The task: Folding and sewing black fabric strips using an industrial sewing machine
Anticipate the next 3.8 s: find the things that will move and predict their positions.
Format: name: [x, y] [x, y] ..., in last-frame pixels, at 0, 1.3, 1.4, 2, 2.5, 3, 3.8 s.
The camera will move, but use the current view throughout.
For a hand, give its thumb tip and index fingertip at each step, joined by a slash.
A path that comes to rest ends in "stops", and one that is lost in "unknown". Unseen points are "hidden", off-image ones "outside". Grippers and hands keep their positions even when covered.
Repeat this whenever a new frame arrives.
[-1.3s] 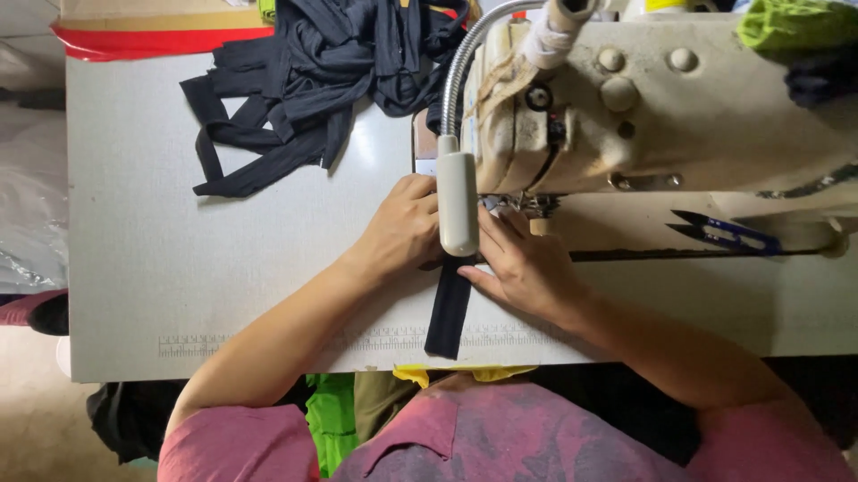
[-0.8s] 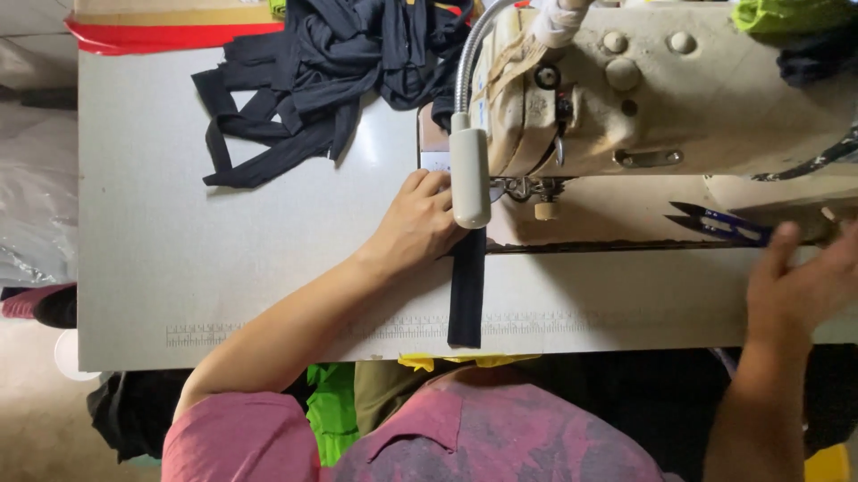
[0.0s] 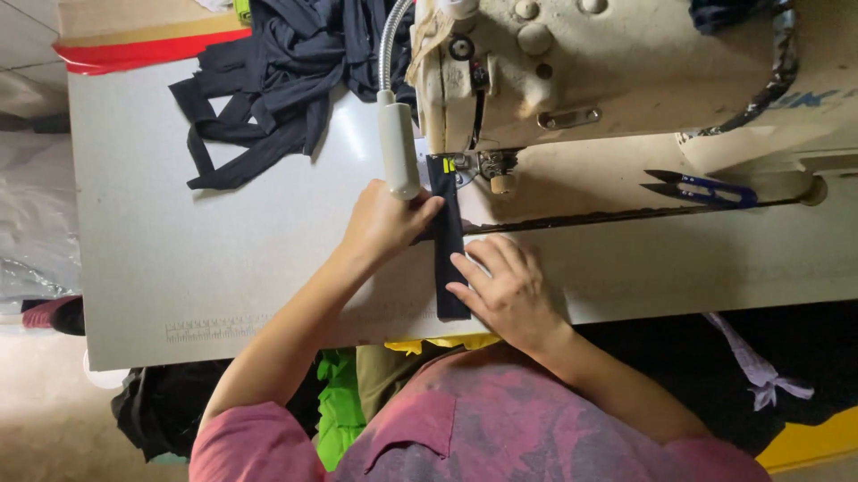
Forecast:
folded black fabric strip: [448, 238] [449, 215] [449, 212] [445, 205] [439, 189] [434, 160] [404, 119]
left hand: [437, 198]/[426, 215] [456, 260]/[457, 253] [458, 260]/[457, 252] [454, 267]/[454, 265] [449, 243]/[452, 242] [430, 190]/[426, 183] [429, 176]/[415, 186]
right hand: [450, 285]/[455, 256] [498, 263]/[491, 249] [500, 273]/[497, 260] [464, 296]/[458, 267] [459, 292]/[450, 268] [467, 214]/[444, 195] [765, 187]/[819, 168]

